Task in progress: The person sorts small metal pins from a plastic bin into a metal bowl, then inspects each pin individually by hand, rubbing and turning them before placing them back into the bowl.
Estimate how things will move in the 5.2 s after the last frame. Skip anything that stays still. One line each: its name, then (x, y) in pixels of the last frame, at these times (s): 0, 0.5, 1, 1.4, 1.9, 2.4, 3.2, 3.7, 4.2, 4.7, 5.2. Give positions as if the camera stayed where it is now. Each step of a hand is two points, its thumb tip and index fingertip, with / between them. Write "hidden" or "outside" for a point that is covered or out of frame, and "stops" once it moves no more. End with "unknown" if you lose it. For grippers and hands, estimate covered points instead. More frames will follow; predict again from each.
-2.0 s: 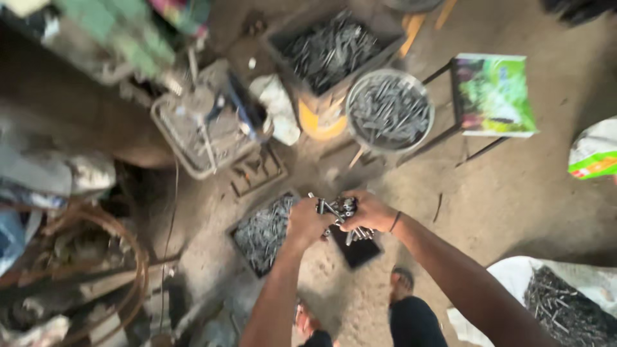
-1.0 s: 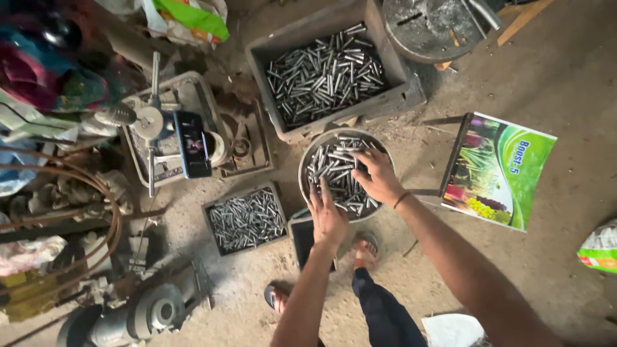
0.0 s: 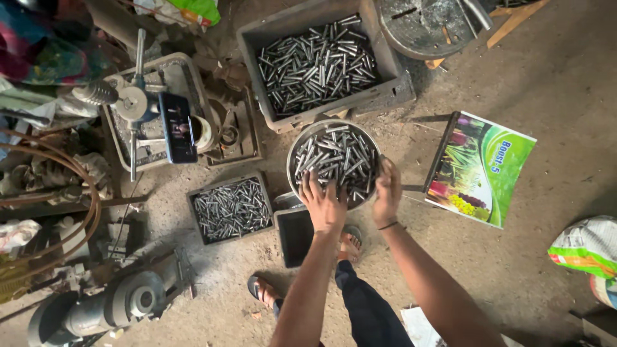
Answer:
small dark metal rod tool: hidden (372, 212) (346, 277) (337, 295) (322, 318) (332, 305) (343, 316) (481, 269) (613, 225) (485, 191) (392, 167)
small steel pin: hidden (340, 216) (319, 267) (312, 294) (296, 309) (306, 310) outside outside (387, 329) (382, 251) (336, 230)
left hand: (346, 176)/(336, 170) (336, 218)/(333, 213) (325, 268)/(328, 265) (301, 291)/(299, 282) (292, 304)/(291, 295) (302, 321)/(299, 304) outside outside (397, 327)/(397, 317) (391, 249)/(392, 241) (342, 228)/(346, 224)
right hand: (378, 160)/(385, 133) (405, 204)/(379, 186) (338, 285)/(331, 266) (331, 304)/(328, 289) (309, 320)/(299, 307) (317, 317)/(319, 312) (330, 319)/(328, 299) (511, 326)/(434, 321) (613, 198)/(594, 194) (411, 187)/(414, 189) (369, 165)/(376, 169)

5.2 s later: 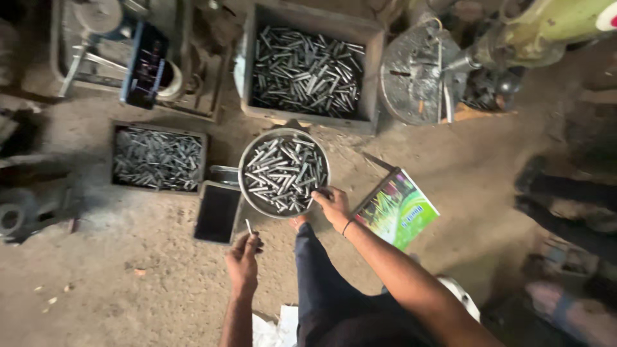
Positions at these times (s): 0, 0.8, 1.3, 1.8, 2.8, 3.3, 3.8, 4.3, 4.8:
small dark metal rod tool: (322, 193) (382, 182) (411, 150) (420, 163) (444, 185) (430, 170) (401, 177) (396, 163) (399, 154)
small steel pin: (249, 227) (252, 213) (391, 174) (401, 167) (422, 181) (414, 178) (382, 179) (366, 167) (355, 160)
small steel pin: hidden hidden hidden hidden hidden hidden (392, 177) (381, 165) (364, 157)
left hand: (255, 227)/(260, 225) (257, 216)/(263, 209) (382, 172)/(383, 169) (403, 159)/(395, 167) (420, 176)/(413, 179) (416, 176)/(409, 171) (387, 177)/(384, 178) (373, 161)/(372, 166) (360, 158)/(358, 165)
right hand: (304, 183)/(308, 189) (370, 186)/(366, 185) (403, 156)/(398, 151) (410, 170)/(408, 164) (434, 190)/(434, 183) (421, 174)/(420, 179) (394, 178)/(391, 172) (390, 166)/(387, 160) (395, 160)/(390, 158)

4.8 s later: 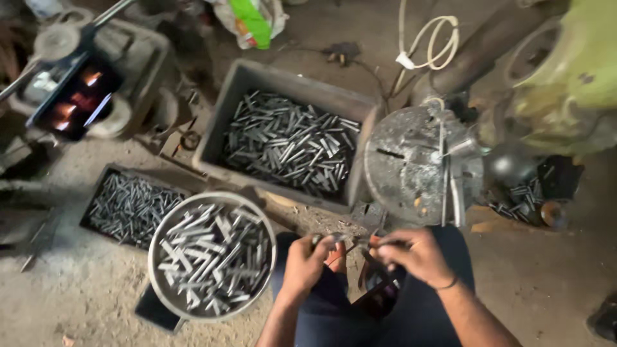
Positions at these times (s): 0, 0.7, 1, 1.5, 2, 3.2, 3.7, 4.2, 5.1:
small dark metal rod tool: (390, 244) (417, 231) (411, 251) (435, 215) (416, 205) hidden hidden (330, 211) (432, 239)
small steel pin: (318, 239) (369, 214) (372, 234) (371, 184) (392, 182) stops
small steel pin: (337, 238) (385, 209) (390, 225) (410, 189) (402, 181) stops
small steel pin: hidden hidden hidden hidden hidden hidden (243, 220) (305, 223) (413, 247)
left hand: (331, 238)/(330, 249) (384, 219)/(389, 220) (394, 231)/(395, 230) (387, 189)/(385, 172) (396, 195)/(398, 178) (255, 268)/(248, 263) (247, 269)/(238, 264) (308, 237)/(298, 217) (398, 250)/(399, 246)
right hand: (384, 251)/(378, 247) (408, 232)/(405, 226) (397, 254)/(403, 243) (416, 200)/(422, 196) (401, 198)/(407, 186) (251, 227)/(248, 213) (242, 213)/(249, 208) (319, 216)/(314, 201) (420, 246)/(420, 235)

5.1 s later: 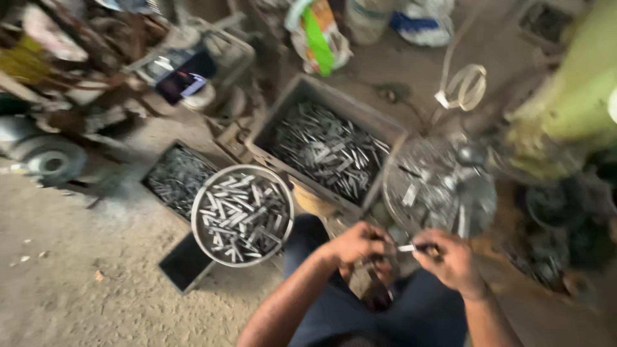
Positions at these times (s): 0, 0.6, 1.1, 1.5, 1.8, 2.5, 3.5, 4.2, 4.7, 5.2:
small dark metal rod tool: (427, 249) (431, 249) (375, 235) (360, 226) (348, 223) (241, 248) (275, 265) (404, 209) (405, 208) (332, 235)
small steel pin: (406, 248) (412, 247) (429, 233) (411, 215) (403, 195) (398, 199) stops
small steel pin: hidden hidden hidden hidden hidden hidden (255, 277) (342, 224) (393, 193) (388, 193)
left hand: (394, 251)/(397, 250) (401, 248)/(402, 248) (384, 240)/(387, 229) (378, 239)/(377, 232) (360, 240)/(355, 225) (246, 244)/(240, 238) (256, 290)/(256, 282) (209, 272)/(200, 261) (224, 215)/(229, 202) (224, 237)/(220, 228)
right hand: (415, 253)/(417, 243) (423, 254)/(422, 245) (449, 240)/(448, 238) (401, 209)/(407, 204) (391, 203)/(396, 203) (263, 220)/(259, 210) (263, 276)/(260, 267) (391, 203)/(399, 199) (391, 201)/(396, 200) (318, 239)/(320, 226)

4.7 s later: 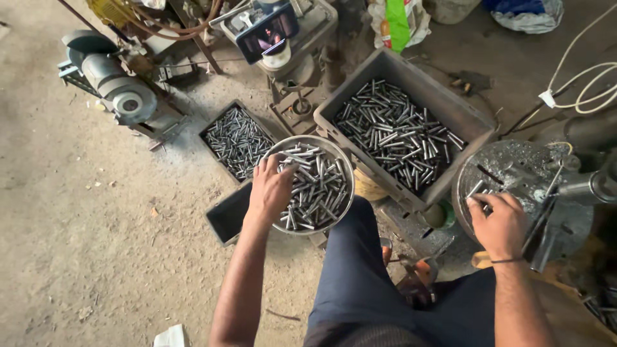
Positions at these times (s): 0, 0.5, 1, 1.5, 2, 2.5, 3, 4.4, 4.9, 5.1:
small dark metal rod tool: (485, 207) (403, 219) (323, 235) (314, 236) (324, 233) (321, 244) (326, 238) (332, 239) (339, 234) (338, 224)
small steel pin: hidden (281, 201) (299, 234) (294, 229) (299, 238) (300, 257) (306, 254) (311, 252) (319, 244) (321, 238)
left hand: (290, 177)/(297, 165) (291, 198)/(289, 189) (289, 238)/(287, 230) (293, 229)/(296, 229) (302, 245)/(297, 235) (310, 256)/(307, 248) (311, 256)/(309, 250) (318, 254)/(319, 241) (315, 252)/(312, 244) (317, 251)/(316, 246)
right hand: (469, 197)/(475, 197) (388, 219)/(392, 207) (314, 238)/(310, 231) (309, 237)/(304, 233) (312, 241)/(314, 228) (311, 250)/(313, 246) (312, 245)/(317, 249) (325, 244)/(323, 239) (332, 244)/(329, 236) (335, 235)/(330, 220)

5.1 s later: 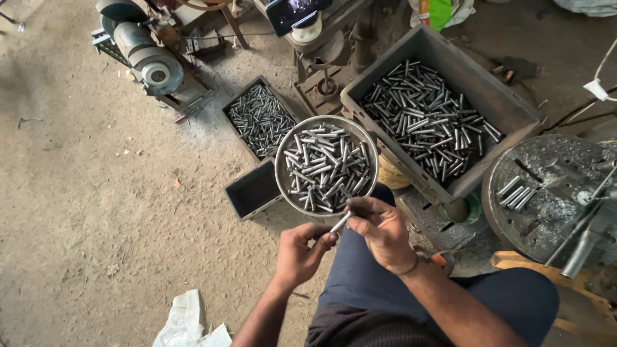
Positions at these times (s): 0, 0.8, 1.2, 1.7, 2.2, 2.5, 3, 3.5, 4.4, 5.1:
small dark metal rod tool: (359, 210) (344, 219) (336, 223) (319, 234) (315, 232) (306, 234) (314, 228) (315, 229) (301, 235) (292, 225)
small steel pin: (340, 223) (339, 216) (316, 217) (300, 228) (296, 229) (292, 230) (297, 230) (295, 230) (286, 231) (279, 222)
left hand: (335, 235)/(334, 230) (336, 232)/(347, 232) (303, 224)/(307, 219) (297, 228)/(295, 228) (286, 225)/(283, 233) (290, 225)/(288, 237) (289, 230)/(288, 224) (289, 234)/(289, 224) (277, 232)/(277, 223) (273, 226)/(272, 216)
right hand: (355, 221)/(351, 205) (347, 219)/(333, 213) (321, 224)/(320, 219) (304, 239)/(305, 227) (304, 243)/(303, 222) (291, 240)/(289, 223) (302, 235)/(299, 232) (301, 235)/(300, 227) (291, 241)/(293, 228) (280, 238)/(282, 223)

